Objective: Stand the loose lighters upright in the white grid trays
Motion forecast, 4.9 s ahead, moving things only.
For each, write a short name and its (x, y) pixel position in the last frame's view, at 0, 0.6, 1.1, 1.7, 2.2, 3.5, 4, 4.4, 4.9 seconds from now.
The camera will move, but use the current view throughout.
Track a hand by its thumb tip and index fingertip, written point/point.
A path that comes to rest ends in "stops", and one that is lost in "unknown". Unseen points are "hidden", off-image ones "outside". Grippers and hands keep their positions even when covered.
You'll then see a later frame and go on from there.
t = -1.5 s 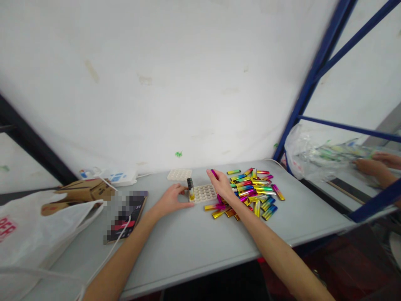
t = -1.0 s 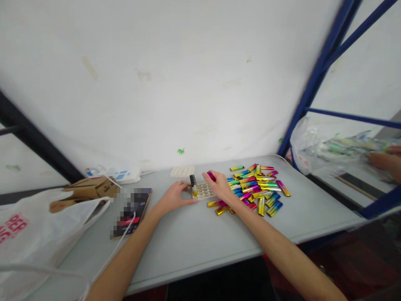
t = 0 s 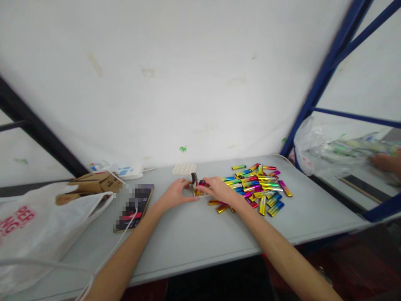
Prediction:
green and gold lighter: (239, 167) (239, 167) (237, 167) (221, 166) (214, 170) (212, 175) (202, 177) stops
right hand: (197, 187)/(201, 190) (192, 194)/(199, 190) (238, 168)/(233, 166) (217, 165)/(215, 163) (209, 168)/(210, 176) (208, 172)/(214, 180) (202, 176)/(206, 182) (200, 184)/(202, 182) (224, 174)/(222, 173)

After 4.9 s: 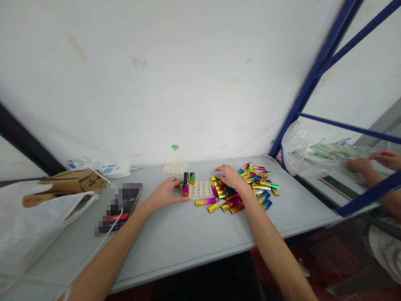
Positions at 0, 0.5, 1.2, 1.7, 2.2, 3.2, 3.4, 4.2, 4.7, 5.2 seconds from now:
blue and gold lighter: (222, 173) (215, 167) (214, 170) (211, 175) (200, 180) (193, 180) stops
blue and gold lighter: hidden hidden hidden hidden hidden hidden hidden (217, 171) (212, 174) (208, 171)
right hand: (216, 174)/(214, 173) (213, 168)/(211, 169) (205, 166)/(209, 175) (201, 171)/(207, 180) (194, 178)/(199, 183) (192, 184)/(195, 184) (200, 177)/(202, 178) (213, 171)/(213, 172) (203, 175)/(209, 177) (202, 169)/(202, 175)

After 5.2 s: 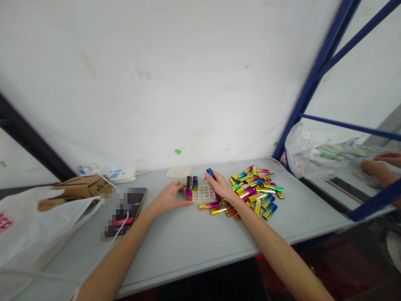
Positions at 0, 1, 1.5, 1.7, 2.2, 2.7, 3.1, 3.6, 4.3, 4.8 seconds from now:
blue and gold lighter: (211, 175) (213, 178) (201, 185) (201, 186) (195, 187) stops
pink and gold lighter: (207, 206) (207, 206) (207, 206) (207, 206) (207, 206) (206, 207) (205, 203) (199, 193) (204, 183) (207, 183)
right hand: (205, 173)/(205, 179) (205, 175)/(211, 184) (195, 183)/(201, 190) (194, 186)/(200, 191) (192, 192)/(197, 189) (209, 211)/(208, 209) (204, 207)/(204, 204) (199, 202)/(198, 198) (200, 178)/(203, 188) (197, 180)/(206, 191)

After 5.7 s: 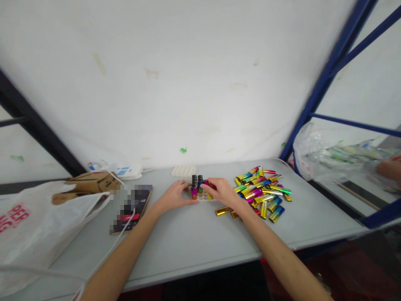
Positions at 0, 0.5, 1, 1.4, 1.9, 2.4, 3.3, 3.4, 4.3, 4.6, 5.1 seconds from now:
silver and gold lighter: (223, 212) (223, 212) (223, 211) (216, 190) (217, 180) (214, 183) (208, 191) (208, 191) (200, 194) stops
green and gold lighter: hidden hidden hidden hidden hidden hidden hidden hidden hidden (241, 188) (222, 173)
right hand: (200, 185)/(208, 192) (197, 193)/(204, 194) (225, 212)/(224, 208) (216, 190)/(217, 189) (213, 174)/(215, 182) (208, 179)/(215, 190) (203, 190)/(210, 196) (202, 192)/(207, 195) (222, 180)/(224, 182) (240, 193)/(235, 190) (218, 171)/(219, 172)

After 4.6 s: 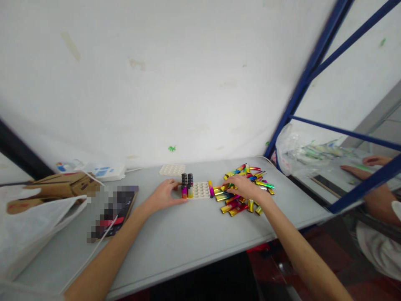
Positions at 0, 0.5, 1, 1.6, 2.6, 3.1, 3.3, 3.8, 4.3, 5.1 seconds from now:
green and gold lighter: (230, 186) (212, 171) (208, 176) (213, 177) (202, 183) (199, 184) stops
pink and gold lighter: (211, 189) (211, 189) (211, 189) (211, 189) (211, 189) (211, 189) (211, 189) (211, 189) (212, 190) (206, 174)
right hand: (229, 191)/(225, 188) (208, 170)/(209, 171) (202, 173)/(205, 181) (205, 173)/(211, 182) (200, 178)/(203, 184) (197, 184)/(202, 188) (197, 184)/(200, 186) (203, 180)/(202, 178) (208, 183)/(208, 179) (212, 173)/(213, 174)

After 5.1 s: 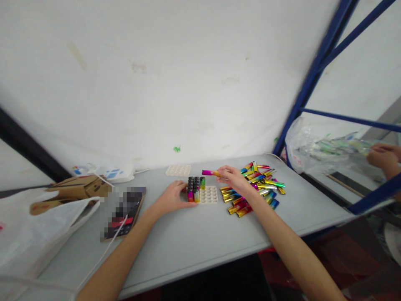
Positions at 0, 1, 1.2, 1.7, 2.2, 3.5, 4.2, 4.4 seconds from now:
pink and gold lighter: (211, 173) (218, 180) (219, 180) (214, 178) (207, 183) (203, 186) stops
right hand: (217, 172)/(219, 173) (213, 171)/(219, 185) (216, 174)/(219, 186) (212, 170)/(208, 178) (205, 182)/(207, 183) (221, 167)/(218, 167) (215, 170)/(214, 176) unknown

